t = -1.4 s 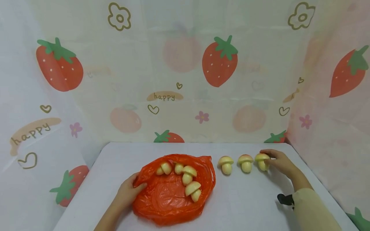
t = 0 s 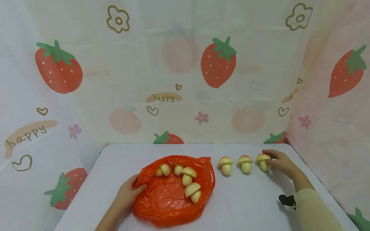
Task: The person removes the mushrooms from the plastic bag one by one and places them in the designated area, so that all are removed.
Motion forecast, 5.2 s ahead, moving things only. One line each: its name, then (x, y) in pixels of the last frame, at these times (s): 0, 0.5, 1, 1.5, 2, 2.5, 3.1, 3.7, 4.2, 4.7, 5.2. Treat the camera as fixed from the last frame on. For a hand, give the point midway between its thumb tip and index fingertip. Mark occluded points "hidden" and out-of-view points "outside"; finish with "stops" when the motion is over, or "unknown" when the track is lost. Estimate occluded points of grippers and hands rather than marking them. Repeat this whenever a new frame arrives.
right hand: (256, 154) (257, 152) (258, 147) (248, 142) (231, 138) (217, 136) (196, 136) (177, 145) (168, 157) (166, 160) (164, 162)

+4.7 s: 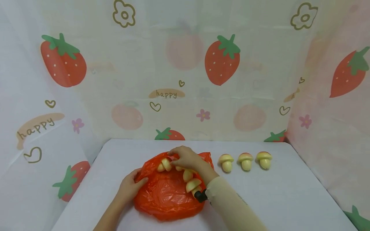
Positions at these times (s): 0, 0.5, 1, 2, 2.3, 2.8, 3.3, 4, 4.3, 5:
cream toy mushroom with red-tipped cap: (165, 166) (165, 165) (165, 167) (164, 167) (163, 166) (160, 166) (163, 168) (177, 169) (184, 169) (206, 168)
right hand: (168, 156) (165, 158) (163, 162) (162, 161) (162, 160) (161, 160) (164, 161) (178, 162) (185, 162) (206, 161)

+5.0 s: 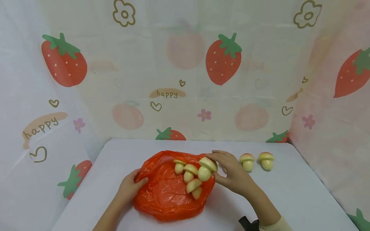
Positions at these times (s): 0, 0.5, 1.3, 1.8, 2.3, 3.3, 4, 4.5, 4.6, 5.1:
cream toy mushroom with red-tipped cap: (206, 168) (223, 167) (235, 166) (246, 162) (259, 160) (275, 159) (284, 159) stops
right hand: (206, 161) (221, 160) (233, 160) (243, 157) (255, 155) (269, 153) (277, 153) (279, 154) stops

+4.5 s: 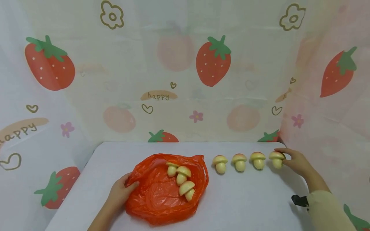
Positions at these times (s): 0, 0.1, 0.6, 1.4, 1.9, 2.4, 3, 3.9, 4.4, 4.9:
right hand: (270, 153) (270, 153) (270, 154) (269, 153) (269, 153) (269, 153) (269, 151) (265, 143) (253, 143) (233, 145)

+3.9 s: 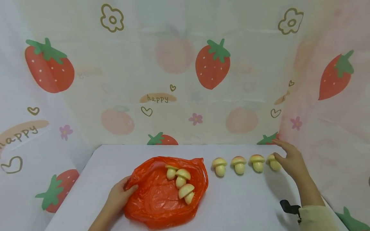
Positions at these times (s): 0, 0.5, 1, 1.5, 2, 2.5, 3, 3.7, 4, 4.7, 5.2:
right hand: (265, 145) (252, 145) (233, 147) (210, 153) (194, 163) (188, 174) (186, 180) (184, 183) (184, 184) (182, 182) (183, 178)

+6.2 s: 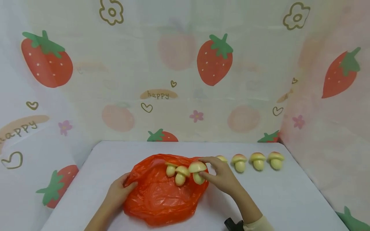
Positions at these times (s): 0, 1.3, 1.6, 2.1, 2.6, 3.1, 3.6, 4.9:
cream toy mushroom with red-tipped cap: (198, 172) (222, 177) (224, 179) (225, 181) (226, 184) stops
right hand: (195, 163) (219, 169) (221, 171) (222, 172) (223, 173) (223, 174) stops

